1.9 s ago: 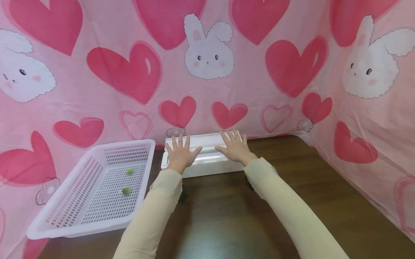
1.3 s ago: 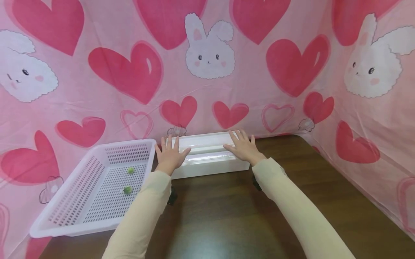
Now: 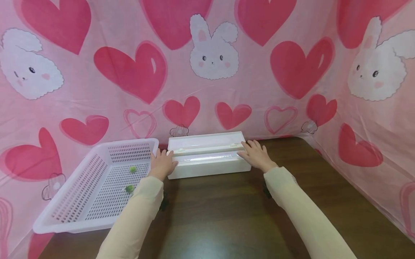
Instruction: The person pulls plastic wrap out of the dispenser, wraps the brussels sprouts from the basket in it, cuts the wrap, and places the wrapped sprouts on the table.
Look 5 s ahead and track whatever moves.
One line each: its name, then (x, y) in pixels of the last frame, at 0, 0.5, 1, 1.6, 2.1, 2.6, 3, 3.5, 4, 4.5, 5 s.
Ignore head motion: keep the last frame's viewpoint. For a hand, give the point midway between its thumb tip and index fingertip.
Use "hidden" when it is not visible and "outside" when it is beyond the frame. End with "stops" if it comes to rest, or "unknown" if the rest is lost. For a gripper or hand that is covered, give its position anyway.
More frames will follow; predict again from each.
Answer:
left hand: (173, 157) (174, 160) (173, 161) (171, 159) (169, 157) (169, 153) (168, 150) (167, 147) (165, 145) (163, 143) (161, 145)
right hand: (241, 147) (242, 153) (241, 155) (242, 152) (243, 149) (244, 146) (245, 143) (247, 141) (248, 139) (251, 138) (254, 141)

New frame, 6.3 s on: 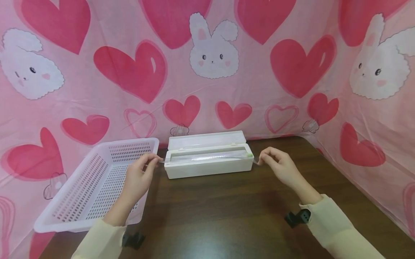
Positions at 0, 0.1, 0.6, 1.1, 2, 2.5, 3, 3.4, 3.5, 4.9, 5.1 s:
clear plastic wrap sheet: (209, 159) (209, 160) (210, 167) (211, 175) (212, 182) (213, 185) (213, 189) (212, 191) (213, 192) stops
left hand: (157, 161) (157, 163) (158, 173) (161, 186) (165, 200) (168, 208) (169, 217) (172, 221) (174, 221) (180, 222) (180, 225)
right hand: (262, 159) (263, 161) (265, 171) (263, 181) (266, 194) (267, 200) (265, 207) (262, 211) (261, 211) (254, 212) (253, 211)

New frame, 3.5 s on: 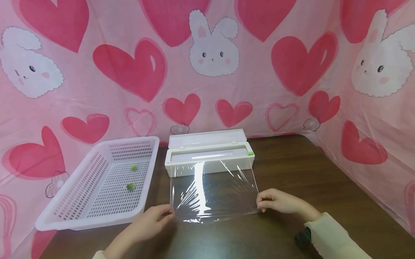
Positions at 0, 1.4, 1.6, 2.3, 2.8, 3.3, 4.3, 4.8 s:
left hand: (174, 220) (180, 221) (180, 223) (180, 218) (178, 211) (177, 207) (182, 204) (176, 191)
right hand: (261, 210) (254, 210) (254, 210) (253, 209) (252, 206) (251, 203) stops

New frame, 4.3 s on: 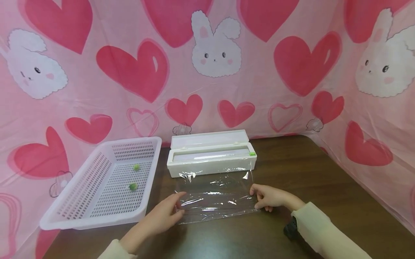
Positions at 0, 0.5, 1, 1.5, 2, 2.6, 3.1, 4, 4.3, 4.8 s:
left hand: (184, 204) (178, 192) (158, 169) (142, 142) (122, 129) (128, 137) (128, 147) (135, 164) (135, 172) (134, 184)

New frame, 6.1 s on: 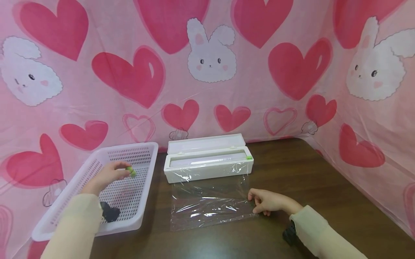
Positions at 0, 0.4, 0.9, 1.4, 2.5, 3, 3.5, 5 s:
green brussels sprout: (130, 169) (139, 162) (159, 158) (179, 160) (209, 182) (214, 191) (217, 200) (219, 204)
left hand: (129, 171) (138, 163) (158, 159) (178, 163) (209, 183) (214, 195) (217, 203) (215, 203)

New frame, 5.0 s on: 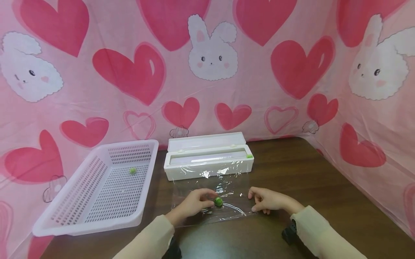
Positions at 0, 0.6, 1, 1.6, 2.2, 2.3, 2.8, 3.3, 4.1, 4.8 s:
clear plastic wrap sheet: (213, 196) (213, 196) (212, 196) (212, 196) (212, 195) (212, 194) (212, 189) stops
left hand: (215, 201) (198, 207) (186, 214) (175, 231) (174, 220) (175, 216) (173, 204) (173, 201) (174, 199) (180, 204)
right hand: (252, 206) (254, 208) (256, 212) (259, 216) (258, 212) (257, 210) (254, 197) (253, 191) stops

